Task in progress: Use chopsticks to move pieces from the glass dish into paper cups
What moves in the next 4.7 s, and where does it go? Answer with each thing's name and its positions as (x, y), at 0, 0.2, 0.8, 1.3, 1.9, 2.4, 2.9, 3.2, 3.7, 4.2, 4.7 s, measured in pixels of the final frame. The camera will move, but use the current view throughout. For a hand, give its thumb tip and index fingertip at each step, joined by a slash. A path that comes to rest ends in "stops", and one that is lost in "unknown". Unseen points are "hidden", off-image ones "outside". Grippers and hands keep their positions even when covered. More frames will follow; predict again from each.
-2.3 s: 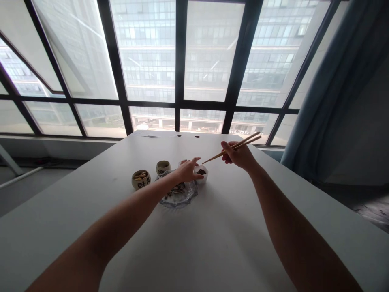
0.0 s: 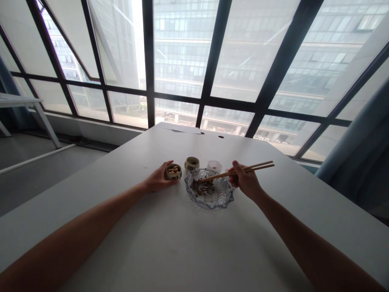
pair of wooden chopsticks: (237, 172) (239, 170) (253, 168) (250, 165) (232, 165) (231, 177) (234, 179) (245, 182) (258, 173) (281, 173) (247, 186)
left hand: (178, 181)/(174, 161) (177, 182)/(172, 160) (191, 167)/(192, 152) (191, 170)/(198, 151) (191, 170)/(198, 150) (192, 170)/(194, 152) (179, 166)/(174, 156) (176, 174)/(170, 161) stops
right hand: (234, 161)/(230, 172) (237, 159)/(233, 170) (253, 156)/(244, 168) (244, 152)/(235, 164) (220, 156)/(218, 167) (220, 168)/(220, 182) (225, 169)/(222, 180) (230, 174)/(230, 184) (257, 161)/(250, 172) (265, 161)/(258, 173) (232, 178)/(235, 191)

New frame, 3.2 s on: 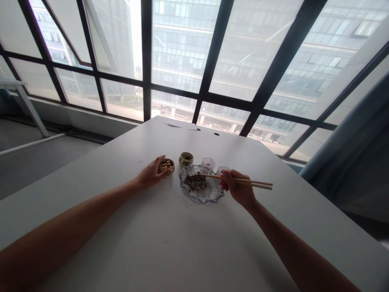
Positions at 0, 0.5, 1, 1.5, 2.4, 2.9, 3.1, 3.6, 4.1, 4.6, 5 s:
pair of wooden chopsticks: (236, 180) (248, 172) (269, 172) (237, 183) (268, 173) (232, 186) (236, 186) (230, 189) (229, 190) (228, 192) (226, 194)
right hand: (223, 172)/(222, 181) (249, 161)/(241, 170) (255, 161)/(249, 171) (224, 175)/(226, 187) (253, 161)/(249, 171) (221, 178)/(220, 189) (221, 178)/(221, 188) (216, 184)/(215, 190) (214, 184)/(214, 191) (215, 185)/(215, 194) (213, 186)/(212, 192)

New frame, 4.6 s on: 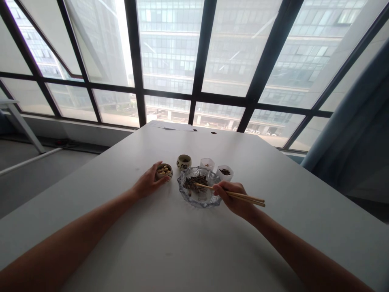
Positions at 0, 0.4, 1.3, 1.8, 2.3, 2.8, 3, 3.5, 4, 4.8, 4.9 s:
pair of wooden chopsticks: (229, 193) (227, 195) (227, 193) (232, 183) (236, 190) (235, 183) (219, 171) (231, 165) (229, 170) (263, 177) (267, 177)
left hand: (169, 177)/(163, 163) (168, 177)/(162, 162) (168, 176)/(163, 163) (168, 176)/(163, 163) (179, 167)/(181, 152) (182, 171)/(189, 158) (182, 171)/(189, 158) (182, 170)/(187, 158) (182, 165)/(178, 153) (169, 176)/(163, 163) (169, 176)/(163, 163)
right hand: (215, 187)/(216, 196) (213, 188)/(213, 194) (213, 187)/(212, 192) (224, 176)/(218, 182) (222, 184)/(219, 186) (222, 175)/(217, 178) (207, 166)/(205, 170) (217, 157)/(218, 170) (218, 162)/(219, 175) (248, 168)/(246, 178) (249, 165)/(244, 176)

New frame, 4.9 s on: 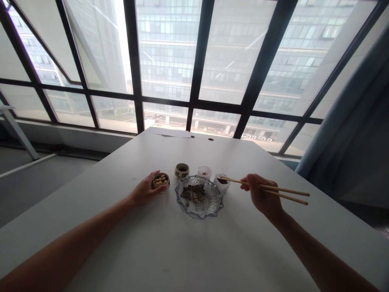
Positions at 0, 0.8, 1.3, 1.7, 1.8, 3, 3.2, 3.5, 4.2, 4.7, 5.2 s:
pair of wooden chopsticks: (263, 187) (223, 194) (223, 197) (230, 190) (231, 188) (253, 179) (257, 178) (242, 182) (235, 185) (251, 192) (259, 175)
right hand: (245, 176)/(241, 186) (209, 187)/(211, 202) (208, 189)/(209, 202) (217, 181)/(214, 193) (218, 179)/(216, 192) unknown

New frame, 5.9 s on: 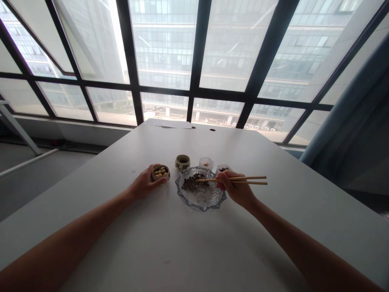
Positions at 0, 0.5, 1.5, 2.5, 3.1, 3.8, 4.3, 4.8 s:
pair of wooden chopsticks: (232, 180) (229, 182) (240, 186) (227, 166) (220, 174) (213, 166) (227, 178) (238, 174)
left hand: (167, 179)/(162, 167) (167, 181)/(161, 165) (181, 170)/(188, 152) (182, 170)/(187, 156) (176, 161)/(172, 154) (164, 174)/(161, 164) stops
right hand: (219, 173)/(218, 183) (216, 177)/(215, 187) (229, 177)/(223, 180) (214, 157)/(212, 169) (208, 167)/(209, 180) (201, 161)/(201, 167) (214, 169)/(216, 181) (228, 163)/(222, 175)

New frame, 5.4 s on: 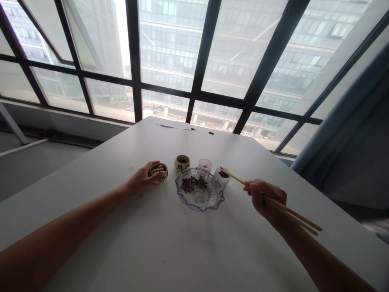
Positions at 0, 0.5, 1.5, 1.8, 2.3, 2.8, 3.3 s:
pair of wooden chopsticks: (267, 199) (252, 185) (260, 171) (272, 178) (254, 175) (247, 176) (268, 170)
right hand: (249, 184)/(244, 189) (237, 174)/(233, 186) (252, 157)/(243, 171) (257, 163)/(247, 172) (239, 166)/(236, 179) (235, 166)/(232, 179) (256, 156)/(247, 170)

